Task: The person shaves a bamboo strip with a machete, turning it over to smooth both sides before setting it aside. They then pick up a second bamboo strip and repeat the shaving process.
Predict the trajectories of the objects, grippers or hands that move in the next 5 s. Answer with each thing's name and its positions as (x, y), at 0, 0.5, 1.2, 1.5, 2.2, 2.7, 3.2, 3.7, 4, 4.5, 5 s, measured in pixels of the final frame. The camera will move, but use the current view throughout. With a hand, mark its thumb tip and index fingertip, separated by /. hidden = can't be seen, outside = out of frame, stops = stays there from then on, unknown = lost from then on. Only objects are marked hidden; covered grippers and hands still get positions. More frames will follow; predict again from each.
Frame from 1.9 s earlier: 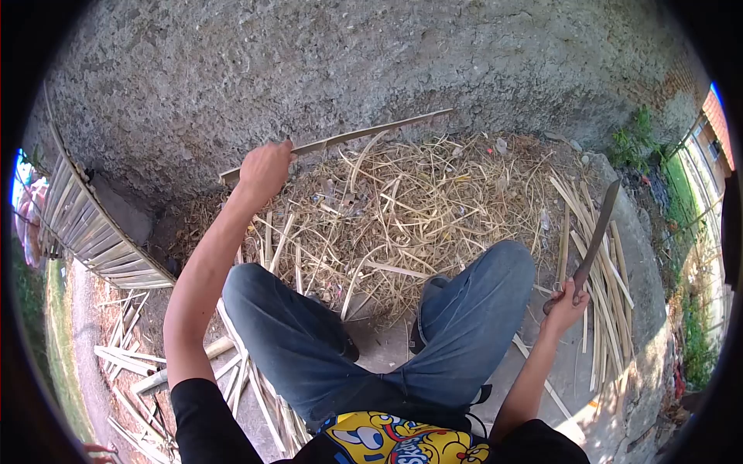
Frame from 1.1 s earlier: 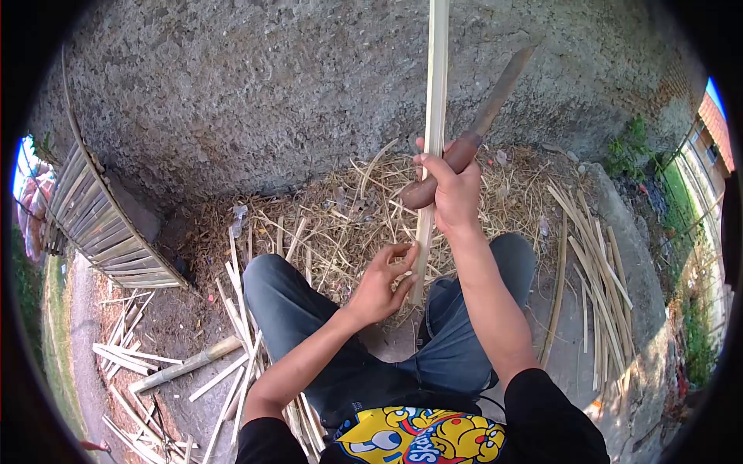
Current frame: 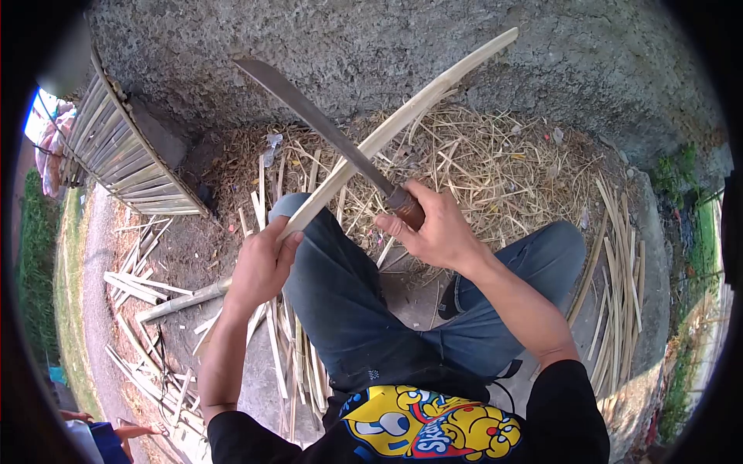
machete with brown wooden handle: (333, 137) (388, 94) (514, 85) (411, 80) (578, 75) (368, 119) (588, 75) (330, 173) (313, 179) (309, 181) (411, 101)
long pale bamboo strip: (348, 166) (337, 190) (317, 169) (345, 167) (322, 196) (338, 183) (273, 195) (306, 230) (304, 240) (313, 239) (325, 257)
left hand: (299, 229)/(289, 234) (309, 231)/(293, 240) (277, 239)/(262, 258) (304, 240)/(293, 264) (254, 302)/(238, 323) (282, 268)/(267, 287) (220, 312)/(210, 331) (255, 314)/(246, 334) (263, 321)/(252, 339) (272, 311)/(259, 328) (274, 325)/(258, 341)
right hand: (379, 215)/(405, 208) (425, 149)/(452, 151) (524, 118)/(512, 139) (459, 155)/(473, 167) (580, 91)/(571, 113) (431, 172)/(456, 173) (583, 84)/(574, 105) (391, 216)/(414, 207) (376, 201)/(399, 183) (370, 201)/(393, 182) (426, 145)/(449, 155)

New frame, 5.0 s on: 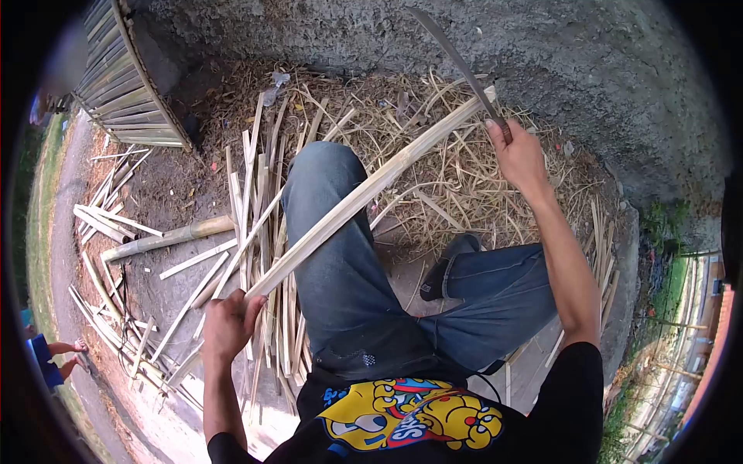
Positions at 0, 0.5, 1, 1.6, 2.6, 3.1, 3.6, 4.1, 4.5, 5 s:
machete with brown wooden handle: (470, 79) (385, 122) (411, 112) (356, 175) (371, 158) (497, 86) (567, 107) (614, 126) (561, 101) (468, 119)
long pale bamboo strip: (331, 223) (343, 203) (345, 205) (351, 218) (341, 197) (347, 191) (320, 198) (232, 34) (177, 2) (422, 60)
left hand: (263, 295)/(242, 310) (276, 270)/(256, 288) (275, 278)/(254, 294) (287, 271)/(263, 290) (267, 274)/(247, 292) (264, 277)/(243, 291) (233, 290)/(217, 304) (209, 197)/(215, 218) outside (416, 11)/outside
right hand: (476, 130)/(492, 146) (444, 167)/(468, 160) (455, 172)/(477, 172) (408, 220)/(431, 212) (425, 202)/(447, 188) (509, 141)/(520, 156) (566, 126)/(566, 149) (596, 139)/(590, 151) (519, 143)/(521, 142) (442, 200)/(453, 185)

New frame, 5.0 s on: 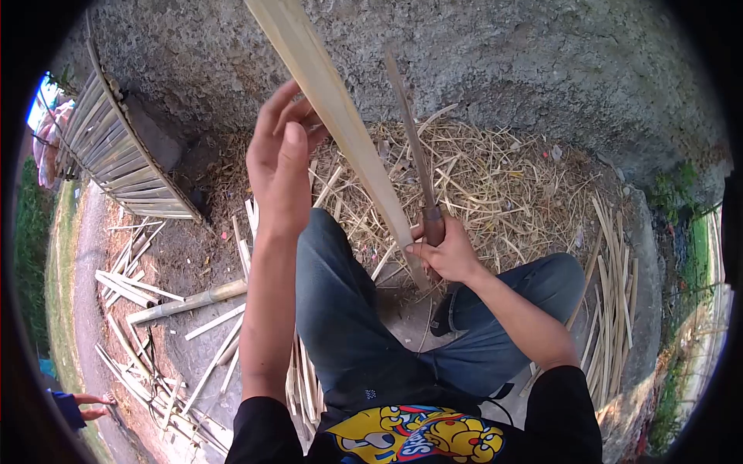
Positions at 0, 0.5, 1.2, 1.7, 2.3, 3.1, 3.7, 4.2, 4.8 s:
machete with brown wooden handle: (419, 162) (417, 138) (443, 156) (463, 153) (444, 154) (424, 172) (418, 174) (331, 167) (395, 181)
long pale bamboo strip: (346, 130) (344, 154) (367, 150) (375, 150) (375, 155) (381, 158) (347, 148) (286, 207) (269, 277)
left hand: (292, 114)/(300, 77) (290, 45)/(323, 54) (310, 80)/(336, 86) (317, 84)/(334, 86) (330, 82)/(340, 95) (333, 94)/(350, 102) (291, 92)/(310, 106) (120, 226)/(150, 210) (110, 363)/(129, 351)
right hand: (409, 243)/(419, 227) (411, 202)/(420, 193) (429, 197)/(409, 207) (460, 173)/(434, 187) (444, 159)/(418, 184) (420, 193)/(405, 212) (422, 194)/(401, 213) (365, 221)/(384, 222) (410, 223)/(424, 229)

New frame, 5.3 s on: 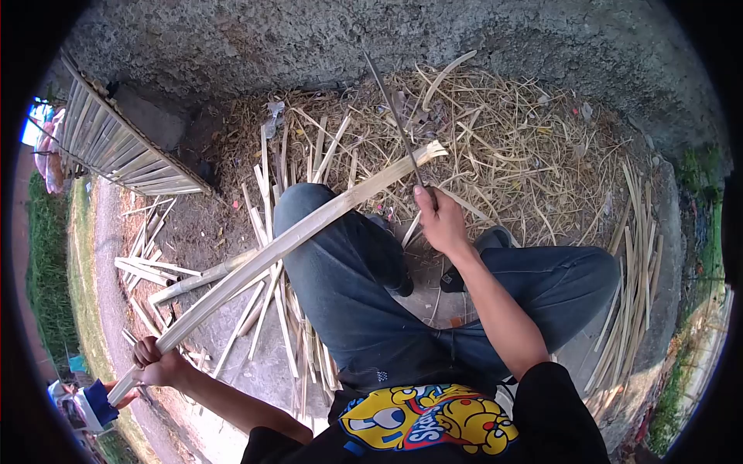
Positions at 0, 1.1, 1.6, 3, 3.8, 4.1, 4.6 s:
machete with brown wooden handle: (403, 136) (383, 150) (418, 177) (497, 166) (486, 171) (445, 181) (463, 180)
long pale bamboo strip: (279, 248) (294, 245) (314, 238) (344, 243) (339, 234) (342, 236) (336, 229)
left hand: (127, 372)/(141, 361) (147, 333)/(166, 334) (170, 308)/(192, 310) (180, 302)/(198, 319) (181, 298)/(199, 311) (186, 283)/(206, 299) (189, 285)/(209, 298)
right hand: (420, 182)/(418, 208) (411, 205)/(428, 214) (431, 212)/(423, 223) (494, 190)/(488, 202) (484, 201)/(481, 216) (448, 218)/(452, 232) (460, 212)/(460, 228)

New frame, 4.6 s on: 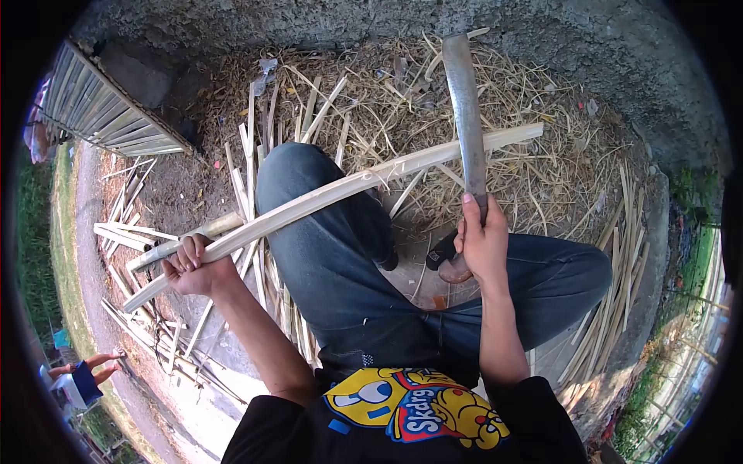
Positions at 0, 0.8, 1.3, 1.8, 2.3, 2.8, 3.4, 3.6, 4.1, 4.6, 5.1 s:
machete with brown wooden handle: (472, 157) (377, 166) (367, 160) (380, 162) (435, 171) (438, 225) (445, 168) (467, 170) (443, 181) (395, 225) (397, 219)
long pale bamboo strip: (325, 196) (314, 212) (335, 212) (378, 198) (405, 189) (445, 232) (478, 183) (471, 183) (453, 191) (458, 203) (449, 202)
left hand: (162, 256)/(183, 270) (157, 257)/(165, 243) (172, 246)/(173, 254) (257, 280)/(235, 295) (274, 281)/(253, 295) (305, 323)/(279, 331) (364, 255)/(347, 251) (367, 255)/(352, 254) (369, 253)/(352, 252) (378, 253)/(362, 249) (377, 251)/(359, 248)
right hand: (466, 191)/(463, 208) (386, 216)/(400, 223) (383, 217)/(397, 201) (396, 224)/(408, 218) (435, 233)/(446, 231) (440, 308)/(447, 292) (458, 229)/(470, 235) (466, 214)/(466, 228) (449, 228)/(461, 237) (416, 263)/(430, 266) (421, 254)/(436, 257)

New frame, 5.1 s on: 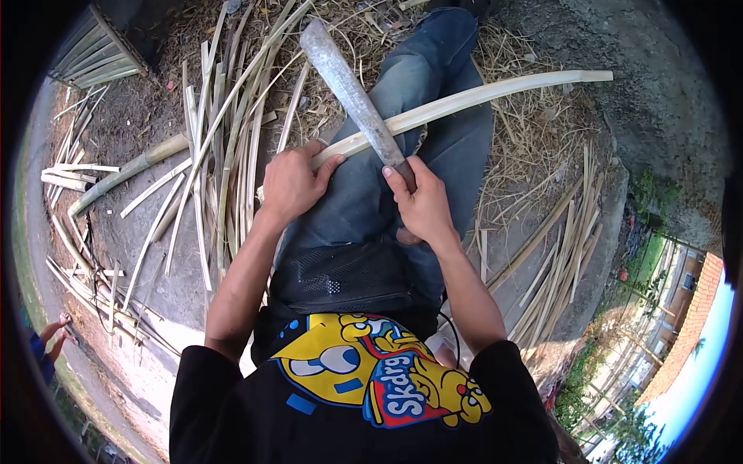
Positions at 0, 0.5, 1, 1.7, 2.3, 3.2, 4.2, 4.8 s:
machete with brown wooden handle: (369, 122) (479, 96) (486, 81) (502, 52) (449, 92) (556, 137) (495, 275) (493, 268)
long pale bamboo strip: (430, 113) (441, 100) (399, 38) (322, 30) (345, 123) (286, 165) hidden hidden
left hand: (342, 156)/(320, 154) (344, 152)/(324, 154) (337, 105)/(322, 112) (361, 126)/(347, 103) (322, 126)/(303, 135) (258, 176)/(246, 200) (243, 201)/(236, 180) (265, 177)/(260, 152)
right hand: (393, 162)/(408, 171) (476, 132)/(473, 148) (471, 145)/(473, 154) (472, 134)/(492, 118) (466, 123)/(484, 109) (550, 154)/(539, 165) (483, 280)/(487, 283) (480, 281)/(481, 283)

